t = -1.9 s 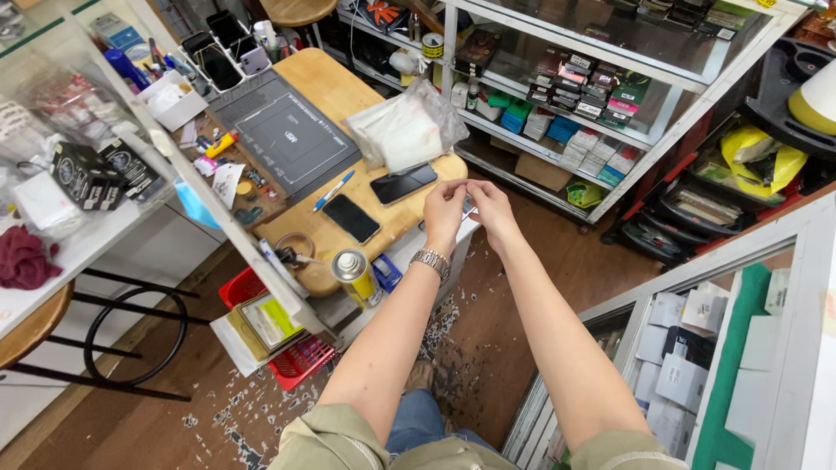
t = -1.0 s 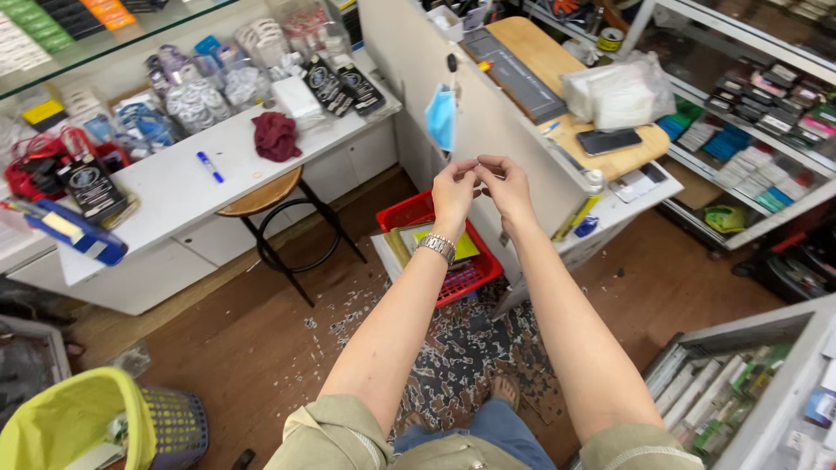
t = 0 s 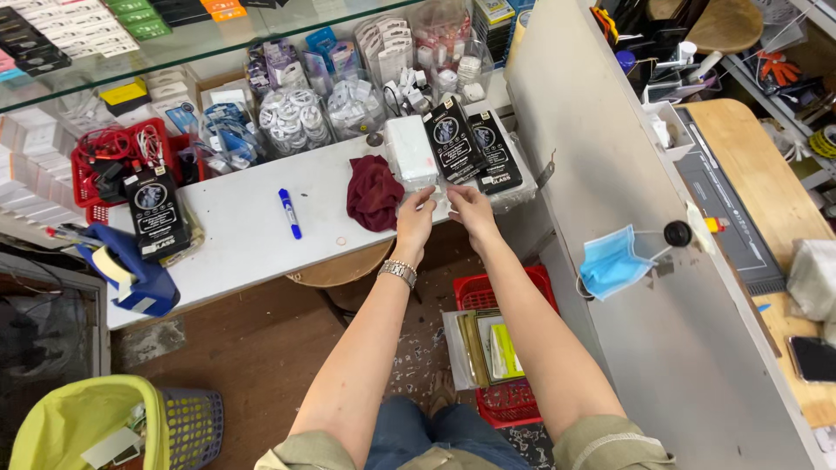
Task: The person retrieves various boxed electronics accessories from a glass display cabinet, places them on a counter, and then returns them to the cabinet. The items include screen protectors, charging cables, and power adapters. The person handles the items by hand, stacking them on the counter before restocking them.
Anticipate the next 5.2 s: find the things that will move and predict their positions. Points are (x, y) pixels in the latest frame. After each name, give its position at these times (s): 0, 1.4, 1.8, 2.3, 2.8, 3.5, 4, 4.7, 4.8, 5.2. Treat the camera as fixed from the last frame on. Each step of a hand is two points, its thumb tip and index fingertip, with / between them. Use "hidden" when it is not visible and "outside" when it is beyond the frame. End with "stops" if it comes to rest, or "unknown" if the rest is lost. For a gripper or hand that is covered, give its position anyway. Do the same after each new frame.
stack of black tempered glass boxes: (452, 138) (464, 108) (465, 108) (463, 113) (443, 134) (424, 128) (443, 150) hidden hidden hidden
stack of black tempered glass boxes: (492, 153) (492, 153) (492, 153) (492, 153) (486, 154) (492, 98) (458, 90) (456, 93) (460, 94) (463, 111)
left hand: (432, 202)/(433, 188) (448, 81)/(455, 107) (446, 75)/(450, 102) (448, 87)/(452, 110) (431, 119)/(433, 137) (409, 114)/(413, 127) (426, 108)/(432, 113) (428, 79)/(436, 99) (431, 84)/(439, 101) (437, 90)/(447, 115)
right hand: (451, 193)/(449, 190) (479, 94)/(472, 118) (480, 83)/(468, 112) (488, 96)/(480, 126) (484, 180)/(516, 162) (505, 90)/(506, 102) (473, 86)/(473, 97) (468, 81)/(475, 81) (466, 80)/(473, 81) (467, 98)/(481, 91)

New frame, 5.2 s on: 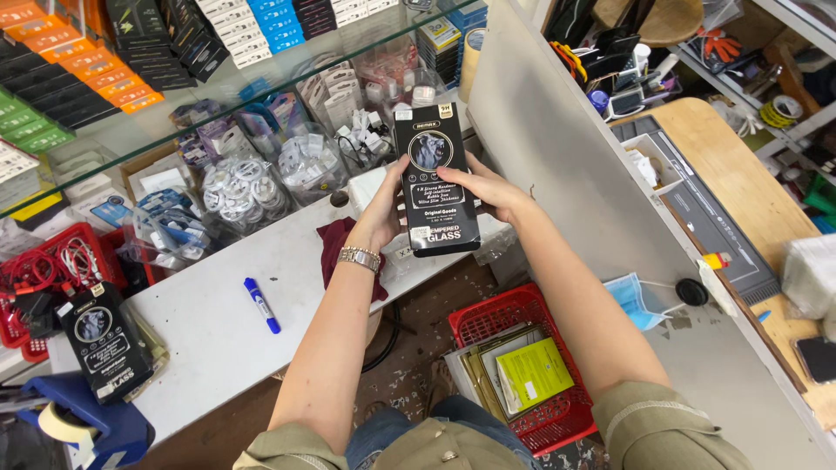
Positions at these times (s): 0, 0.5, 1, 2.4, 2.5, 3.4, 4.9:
stack of black tempered glass boxes: (435, 178) (473, 259) (529, 419) outside outside outside outside
left hand: (403, 162)/(417, 178) (459, 226)/(476, 242) (522, 377)/(529, 385) outside outside outside outside
right hand: (439, 171)/(451, 149) (495, 249)/(484, 246) (557, 438)/(550, 419) outside outside outside outside

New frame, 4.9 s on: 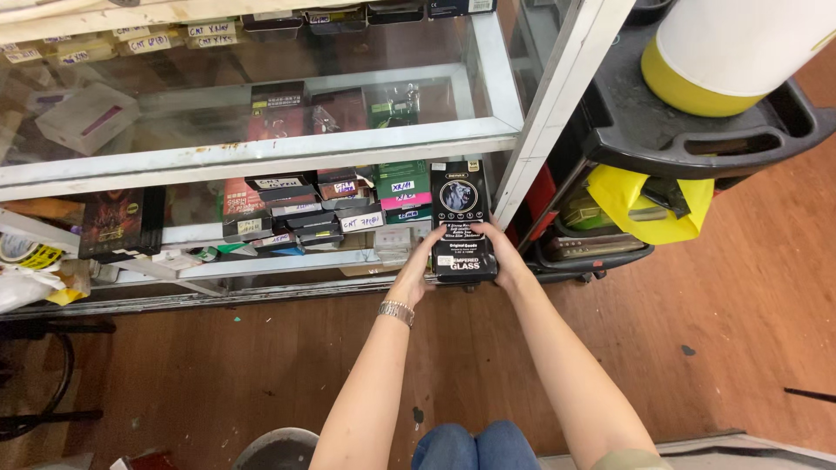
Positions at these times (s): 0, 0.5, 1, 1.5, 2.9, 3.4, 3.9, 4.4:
stack of black tempered glass boxes: (461, 219) (461, 201) (484, 181) (484, 181) (484, 181) (484, 181) (484, 181) hidden
left hand: (444, 233)/(439, 234) (456, 222)/(453, 221) (428, 212)/(424, 217) (442, 298)/(446, 283) outside unknown
right hand: (474, 226)/(471, 208) (480, 226)/(478, 223) (485, 195)/(472, 204) (480, 283)/(463, 273) outside unknown

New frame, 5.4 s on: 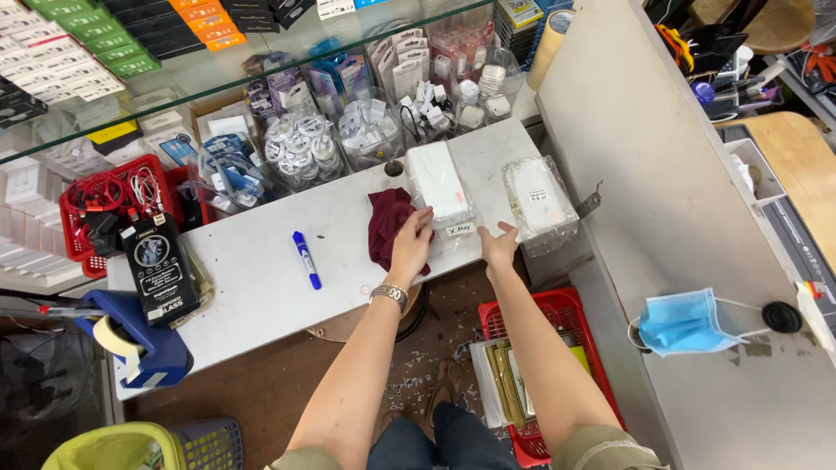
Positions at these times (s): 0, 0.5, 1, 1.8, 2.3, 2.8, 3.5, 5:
clear bag of white packs labeled X Max: (439, 187) (439, 187) (445, 186) (451, 187) (466, 235) (471, 232) (499, 323) outside
clear bag of white packs with printed label: (538, 201) (538, 201) (538, 201) (533, 159) (450, 183) (455, 178) (540, 261) outside
left hand: (428, 225)/(428, 210) (430, 212)/(417, 206) (455, 216)/(442, 217) (457, 218)/(434, 210) (443, 189)/(436, 207) (454, 192)/(447, 203) (524, 270)/(519, 270) outside
right hand: (479, 231)/(499, 226) (479, 231)/(496, 205) (465, 217)/(476, 204) (541, 188)/(548, 180) (466, 202)/(483, 182) (475, 190)/(485, 190) (540, 292)/(550, 277) outside

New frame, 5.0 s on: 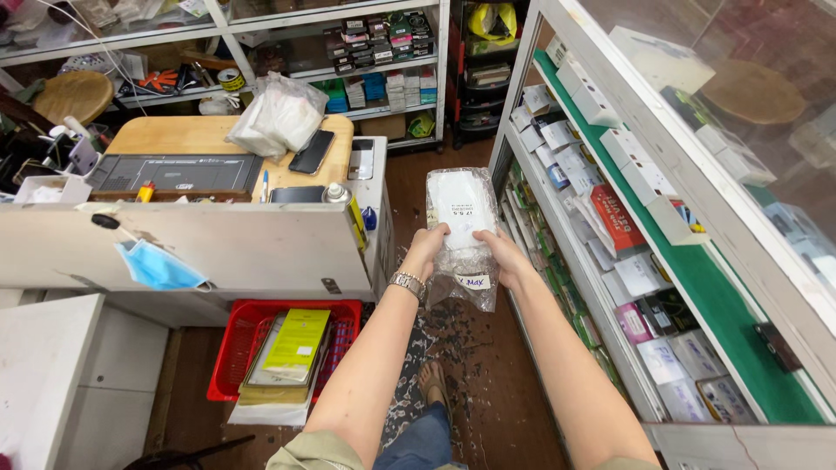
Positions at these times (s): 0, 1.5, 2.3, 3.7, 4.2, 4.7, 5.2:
clear bag of white packs labeled X Max: (468, 278) (447, 85) (437, 57) (443, 36) stops
clear bag of white packs with printed label: (461, 214) (440, 47) (433, 36) (440, 27) stops
left hand: (447, 228)/(450, 236) (429, 41)/(430, 50) (422, 24)/(419, 21) outside/(406, 3) (399, 12)/(398, 16) (407, 43)/(408, 48) (420, 54)/(415, 58)
right hand: (476, 233)/(475, 225) (446, 32)/(444, 37) (438, 13)/(442, 15) (414, 12)/(415, 10) (401, 17)/(399, 18) (421, 55)/(421, 57) (448, 80)/(448, 85)

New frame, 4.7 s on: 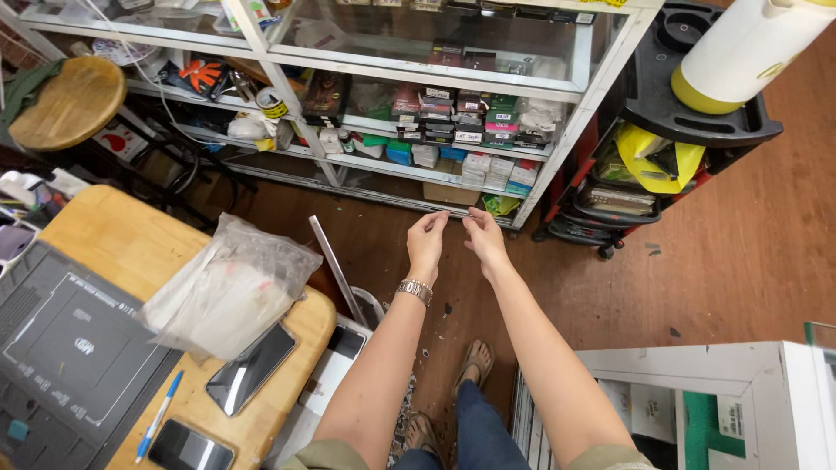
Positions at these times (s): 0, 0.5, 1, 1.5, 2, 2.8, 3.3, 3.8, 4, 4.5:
stack of boxed earbud cases, red one on top: (521, 176) (521, 176) (521, 176) (521, 176) (510, 183) (503, 187) (482, 184) (447, 264) (438, 318) outside
left hand: (444, 213)/(447, 212) (482, 174)/(477, 168) (484, 188)/(481, 184) (495, 191)/(496, 185) (489, 174)/(488, 182) (493, 193)/(493, 204) (469, 193)/(478, 198) (431, 278)/(443, 272) (418, 332)/(436, 314) outside
right hand: (466, 218)/(470, 209) (516, 197)/(516, 196) (512, 198)/(509, 199) (516, 195)/(511, 194) (528, 204)/(519, 206) (521, 201)/(508, 209) (507, 196)/(491, 204) (479, 279)/(461, 276) (472, 328)/(454, 314) outside/(423, 464)

